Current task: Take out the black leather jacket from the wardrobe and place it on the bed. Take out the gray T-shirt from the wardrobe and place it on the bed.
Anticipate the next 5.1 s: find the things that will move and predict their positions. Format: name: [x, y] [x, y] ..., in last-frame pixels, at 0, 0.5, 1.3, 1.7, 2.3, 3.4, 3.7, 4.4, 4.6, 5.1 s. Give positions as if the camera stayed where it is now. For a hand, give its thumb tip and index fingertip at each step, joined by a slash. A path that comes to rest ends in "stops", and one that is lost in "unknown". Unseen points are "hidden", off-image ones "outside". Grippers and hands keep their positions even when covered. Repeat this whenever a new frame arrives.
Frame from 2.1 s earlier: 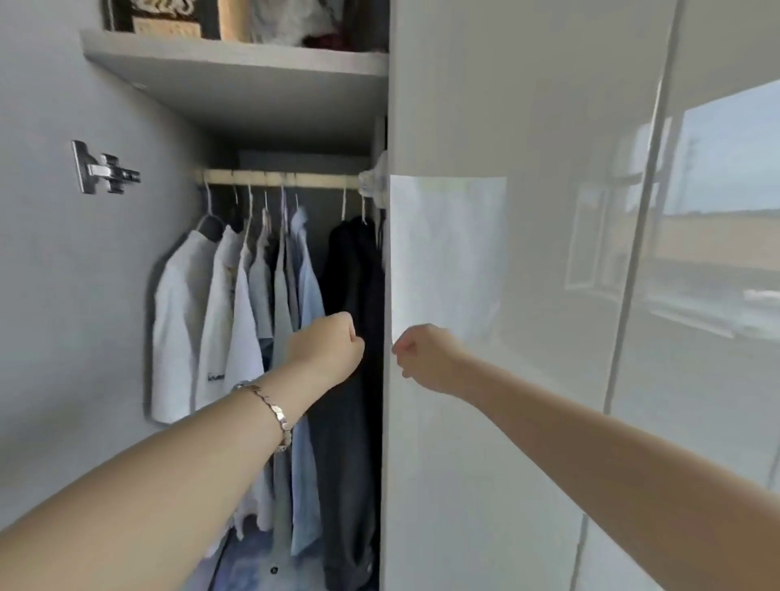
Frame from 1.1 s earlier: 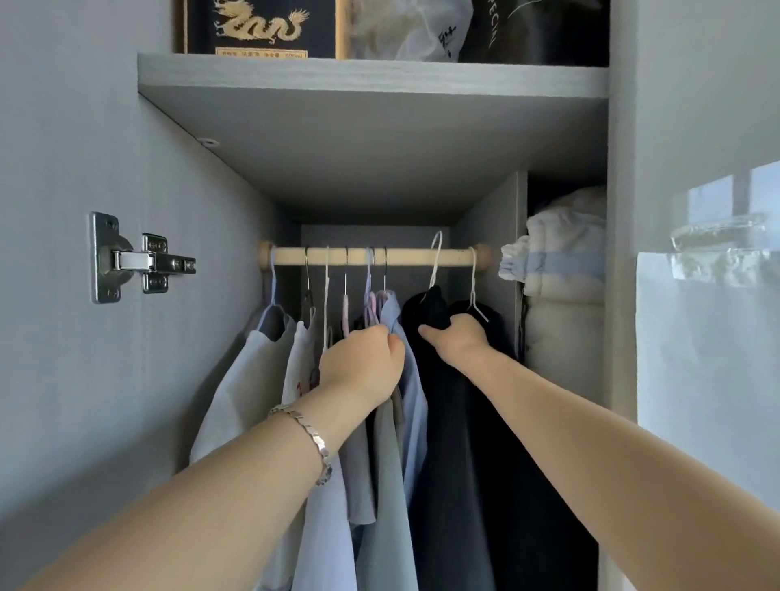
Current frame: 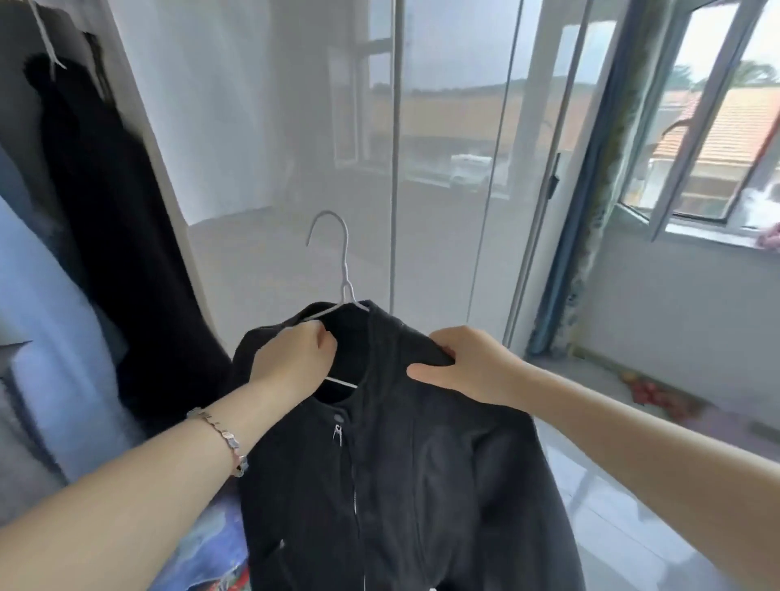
black leather jacket on hanger: [402, 469] outside outside outside hidden hidden hidden hidden hidden hidden
gray T-shirt with tag on hanger: [7, 279] [7, 279] [7, 279] [7, 279] [7, 279] [7, 279] [7, 279] [7, 279] [11, 247] outside
left hand: [322, 326]/[319, 352] [570, 457]/[555, 475] outside outside outside [191, 299]/[198, 312] outside outside outside outside
right hand: [407, 367]/[445, 373] [714, 523]/outside unknown

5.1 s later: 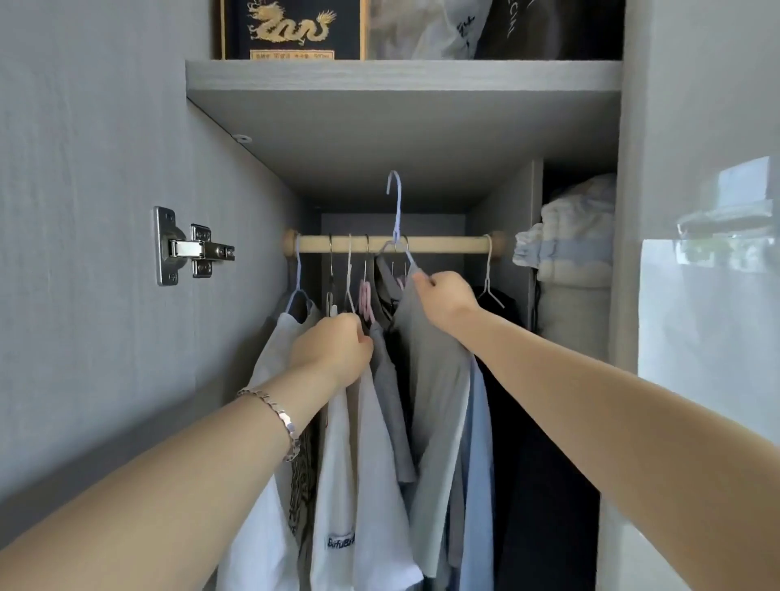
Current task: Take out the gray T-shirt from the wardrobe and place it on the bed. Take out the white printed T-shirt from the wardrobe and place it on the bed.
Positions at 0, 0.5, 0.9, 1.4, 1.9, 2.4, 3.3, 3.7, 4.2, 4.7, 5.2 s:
gray T-shirt with tag on hanger: [436, 414] outside hidden hidden hidden hidden hidden hidden hidden hidden hidden
white SUMMER print T-shirt on hanger: [380, 487] [380, 487] [380, 487] [380, 487] [380, 487] [380, 487] [380, 487] [380, 487] [380, 487] [380, 487] [367, 462]
left hand: [360, 334]/[360, 350] [551, 533]/[556, 571] outside unknown
right hand: [421, 268]/[432, 299] outside unknown

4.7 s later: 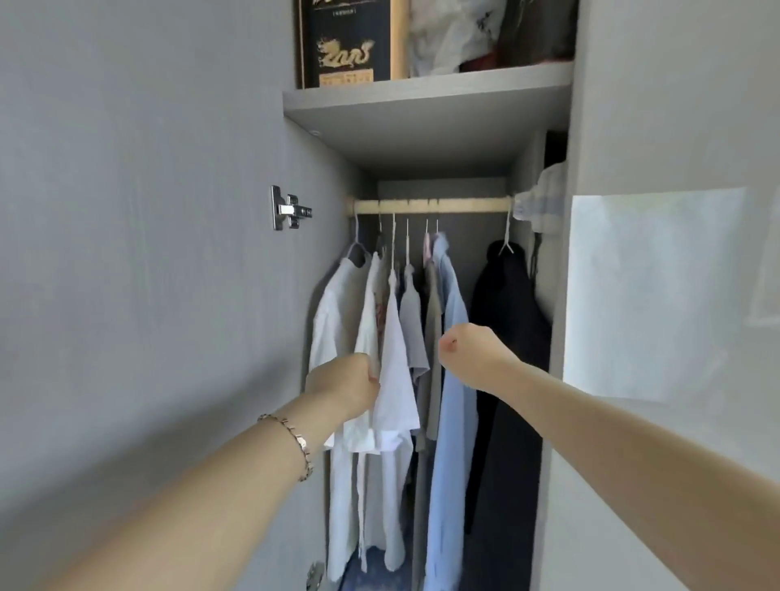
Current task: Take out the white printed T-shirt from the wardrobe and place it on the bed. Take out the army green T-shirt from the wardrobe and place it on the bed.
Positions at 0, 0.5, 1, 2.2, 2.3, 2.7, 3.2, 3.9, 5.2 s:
white SUMMER print T-shirt on hanger: [395, 390] [401, 367] [414, 363] hidden hidden hidden hidden hidden hidden
left hand: [363, 374]/[367, 381] [344, 313]/[349, 322] [346, 307]/[350, 316] outside unknown
right hand: [447, 349]/[448, 361] [388, 286]/[388, 283] [398, 247]/[399, 245] unknown

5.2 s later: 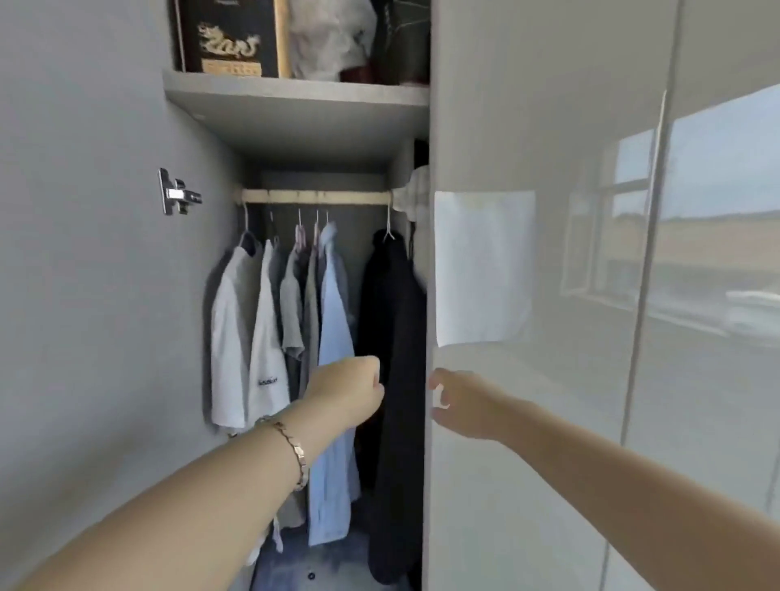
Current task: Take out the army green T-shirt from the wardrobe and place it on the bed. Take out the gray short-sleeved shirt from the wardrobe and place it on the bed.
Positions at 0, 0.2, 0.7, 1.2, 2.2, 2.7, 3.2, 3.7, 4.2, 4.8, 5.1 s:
army green T-shirt on heart hanger: [311, 329] [311, 329] [309, 325] [321, 294] [534, 570] outside hidden hidden hidden hidden hidden
left hand: [371, 375]/[370, 389] [319, 336]/[320, 345] [271, 284]/[275, 293] [283, 273]/[283, 284] [439, 449]/[432, 464] outside unknown
right hand: [430, 407]/[427, 385] [379, 334]/[379, 328] [303, 260]/[306, 255] [315, 233]/[320, 235] [551, 445]/[586, 453] unknown

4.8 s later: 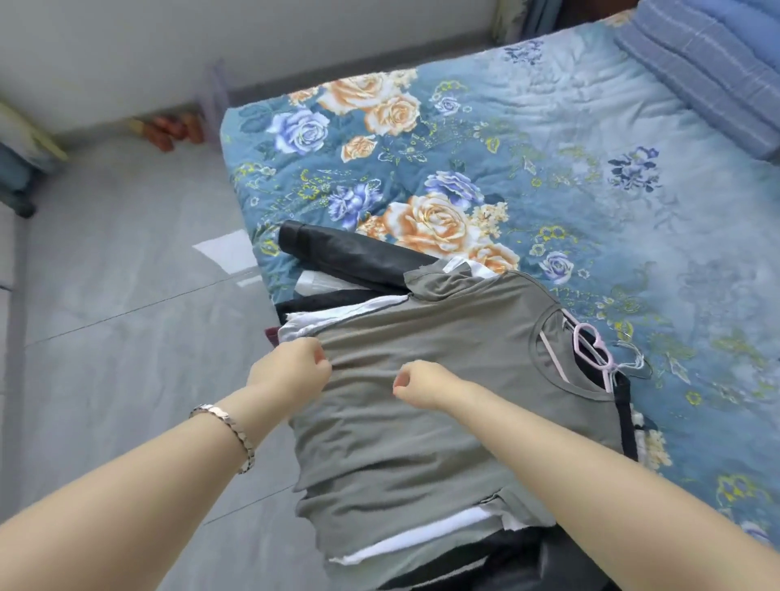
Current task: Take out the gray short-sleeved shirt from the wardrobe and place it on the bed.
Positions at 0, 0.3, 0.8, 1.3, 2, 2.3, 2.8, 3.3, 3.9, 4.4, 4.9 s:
gray short-sleeved shirt on bow hanger: hidden hidden hidden hidden hidden hidden hidden hidden outside [213, 393] [463, 391]
left hand: [317, 355]/[323, 363] outside/[1, 453] unknown
right hand: [398, 385]/[393, 390] [122, 419]/[142, 415] unknown

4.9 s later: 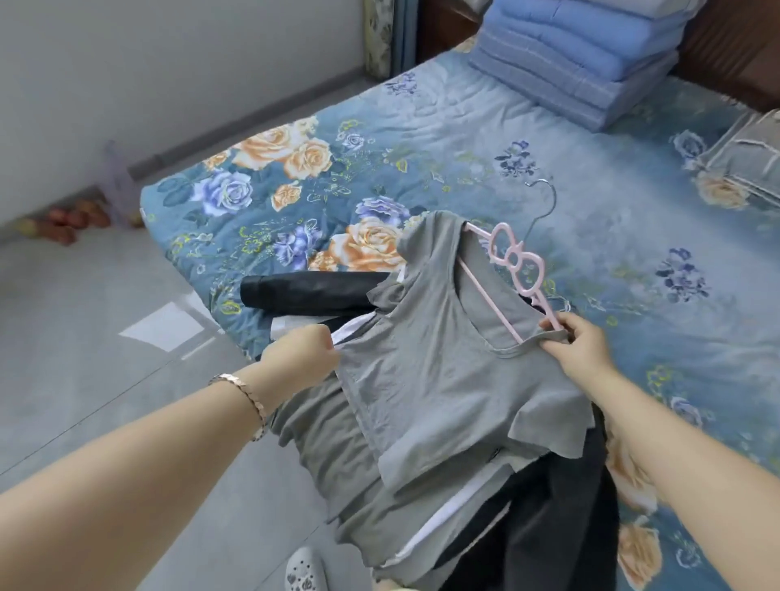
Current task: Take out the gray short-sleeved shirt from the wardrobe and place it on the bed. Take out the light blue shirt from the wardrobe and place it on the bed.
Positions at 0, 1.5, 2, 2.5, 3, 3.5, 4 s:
right hand: [540, 341]/[537, 325] outside unknown

